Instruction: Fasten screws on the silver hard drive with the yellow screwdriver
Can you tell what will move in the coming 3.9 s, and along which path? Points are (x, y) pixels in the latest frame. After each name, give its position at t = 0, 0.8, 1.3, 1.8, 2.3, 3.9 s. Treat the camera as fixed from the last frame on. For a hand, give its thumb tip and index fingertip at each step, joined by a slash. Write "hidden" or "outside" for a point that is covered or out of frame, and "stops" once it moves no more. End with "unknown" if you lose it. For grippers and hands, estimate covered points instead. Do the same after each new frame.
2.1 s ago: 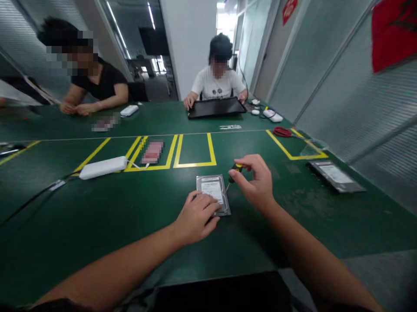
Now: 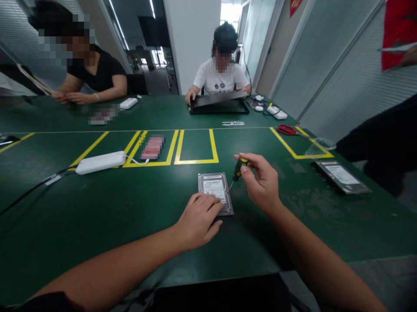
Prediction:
yellow and black screwdriver: (237, 174) (235, 174) (236, 174) (235, 174) (237, 174) (259, 179)
right hand: (244, 168)/(239, 157) (244, 167)/(236, 155) (240, 168)/(237, 159) (236, 171)/(237, 159) (233, 173)/(232, 165) unknown

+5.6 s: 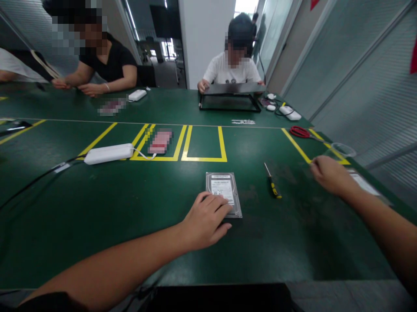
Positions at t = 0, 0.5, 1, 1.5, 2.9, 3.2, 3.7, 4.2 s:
yellow and black screwdriver: (272, 184) (272, 184) (272, 184) hidden (264, 166) (260, 164) (264, 169) (236, 183)
small silver screw: hidden (225, 189) (221, 201) (217, 207) hidden hidden hidden hidden
left hand: (229, 224)/(233, 209) (216, 198)/(215, 195) (226, 202)/(219, 203) (218, 202)/(214, 204) (207, 215)/(208, 217) (207, 217)/(208, 219) (208, 219)/(210, 220) (208, 219)/(207, 217)

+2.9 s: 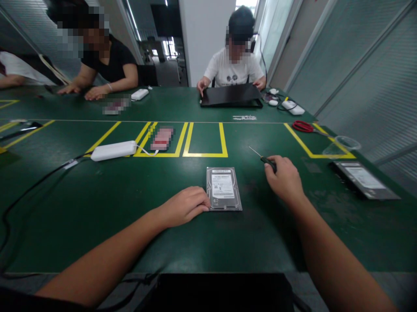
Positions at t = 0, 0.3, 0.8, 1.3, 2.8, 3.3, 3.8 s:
yellow and black screwdriver: (265, 160) (261, 158) (263, 162) (232, 171) (213, 183) stops
right hand: (268, 164)/(268, 160) (264, 164)/(264, 159) (265, 162)/(272, 152) (232, 164)/(233, 157) (208, 189)/(209, 181) stops

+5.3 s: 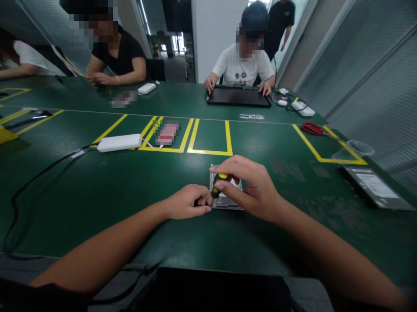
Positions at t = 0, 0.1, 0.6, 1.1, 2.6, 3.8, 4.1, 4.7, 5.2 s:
right hand: (218, 185)/(211, 173) (219, 185)/(212, 172) (219, 185)/(214, 175) (221, 186)/(212, 176) (220, 189)/(208, 181) (219, 191)/(208, 182) (216, 192)/(209, 180) (213, 191)/(214, 179) (213, 191)/(215, 181)

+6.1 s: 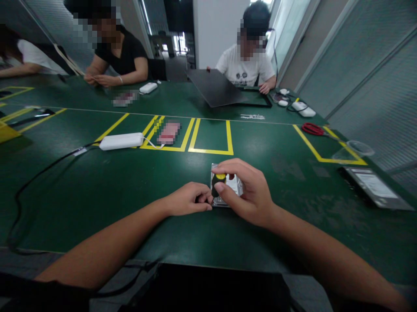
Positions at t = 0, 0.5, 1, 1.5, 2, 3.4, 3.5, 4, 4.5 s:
yellow and black screwdriver: (218, 183) (215, 178) (216, 180) (252, 172) (280, 169) (271, 164) stops
left hand: (212, 209)/(208, 205) (212, 208)/(206, 206) (211, 207)/(210, 203) (211, 210)/(208, 203) (209, 207)/(210, 203) (233, 203)/(237, 184) stops
right hand: (218, 187)/(213, 175) (215, 189)/(212, 167) (209, 192)/(210, 169) (247, 181)/(246, 167) (278, 175)/(269, 169) (329, 176)/(325, 171) (329, 174)/(325, 170) (338, 180)/(340, 185) (345, 189)/(344, 186)

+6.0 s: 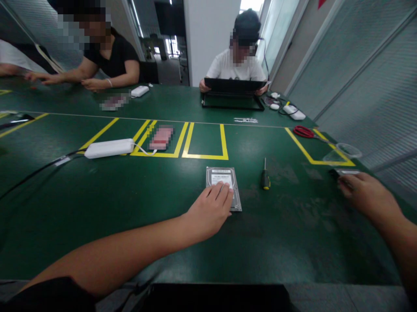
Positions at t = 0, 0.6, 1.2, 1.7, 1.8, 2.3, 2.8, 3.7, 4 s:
small silver screw: hidden (246, 181) (230, 189) (227, 186) (228, 187) hidden hidden hidden hidden
left hand: (230, 212)/(232, 191) (233, 210)/(235, 190) (225, 194)/(229, 192) (225, 187)/(225, 187) (226, 189)/(227, 189) (239, 200)/(238, 201) (241, 209)/(240, 208) stops
right hand: (339, 184)/(340, 181) (246, 184)/(246, 185) (227, 192)/(227, 194) (254, 178)/(257, 172) (256, 181)/(260, 174) (261, 181)/(261, 176) (261, 180)/(261, 175) (262, 176)/(261, 168) (262, 174)/(260, 165)

